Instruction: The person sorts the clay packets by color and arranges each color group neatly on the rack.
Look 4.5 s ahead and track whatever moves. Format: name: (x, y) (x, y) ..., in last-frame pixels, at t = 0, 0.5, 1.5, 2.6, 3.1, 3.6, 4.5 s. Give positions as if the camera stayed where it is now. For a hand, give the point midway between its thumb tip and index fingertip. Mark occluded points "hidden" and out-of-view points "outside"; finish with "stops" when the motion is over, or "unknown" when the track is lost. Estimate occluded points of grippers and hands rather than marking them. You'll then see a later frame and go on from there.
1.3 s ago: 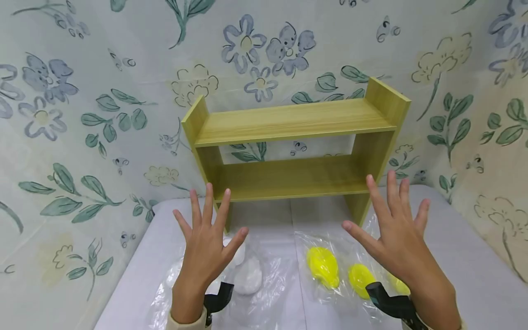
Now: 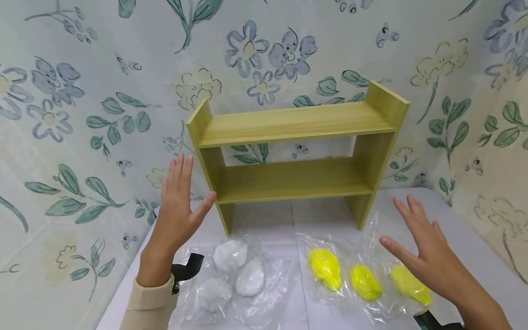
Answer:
yellow clay packet in clear plastic: (365, 281) (365, 281) (365, 281) (365, 281) (365, 281) (376, 280) (388, 258)
left hand: (205, 177) (197, 155) (202, 124) (201, 132) stops
right hand: (394, 220) (399, 227) (410, 253) (408, 277) (409, 278) (414, 273) (425, 256)

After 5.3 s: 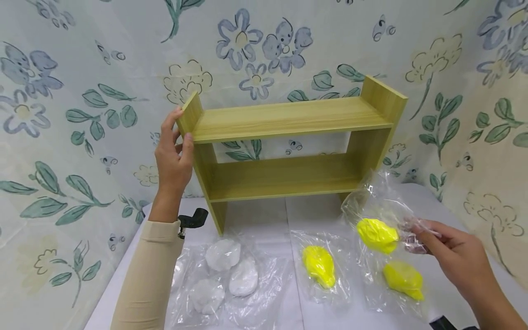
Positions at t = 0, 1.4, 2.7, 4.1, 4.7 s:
yellow clay packet in clear plastic: (378, 235) (379, 184) (362, 105) (347, 104) (347, 104)
right hand: (417, 226) (431, 162) (407, 81) (405, 63) (430, 73)

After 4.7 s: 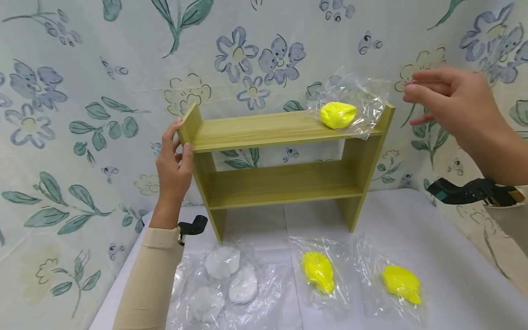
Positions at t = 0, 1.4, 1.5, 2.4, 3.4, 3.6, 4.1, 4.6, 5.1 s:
right hand: (413, 85) (373, 185) (369, 190) (350, 226) (332, 246) (330, 252) (330, 258) (331, 270) (330, 272)

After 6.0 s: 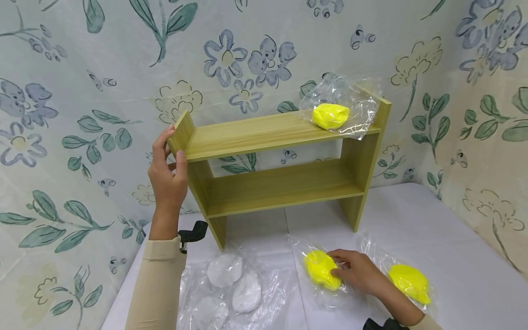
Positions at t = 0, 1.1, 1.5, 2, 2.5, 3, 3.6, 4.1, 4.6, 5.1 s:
yellow clay packet in clear plastic: (323, 270) (324, 261) (324, 260) (324, 259) (322, 255) (324, 252) (325, 248) (326, 241) (323, 228) (319, 218)
right hand: (333, 266) (335, 255) (335, 254) (335, 253) (336, 250) (338, 247) (342, 243) (345, 234) (344, 220) (343, 210)

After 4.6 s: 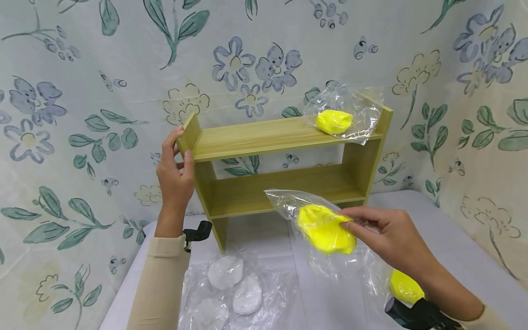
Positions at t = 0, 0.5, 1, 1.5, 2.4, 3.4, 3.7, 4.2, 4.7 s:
yellow clay packet in clear plastic: (327, 229) (324, 218) (324, 204) (319, 184) (306, 122) (296, 99) (288, 102) (286, 114) (287, 122)
right hand: (347, 222) (346, 212) (350, 198) (346, 176) (333, 108) (316, 85) (308, 88) (303, 101) (302, 107)

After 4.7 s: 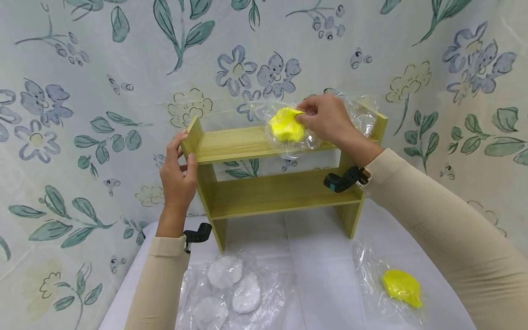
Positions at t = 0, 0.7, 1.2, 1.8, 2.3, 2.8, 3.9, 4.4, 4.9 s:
right hand: (301, 113) (300, 112) (308, 111) (325, 111) (356, 117) (375, 156) (394, 216) (402, 235) (401, 251)

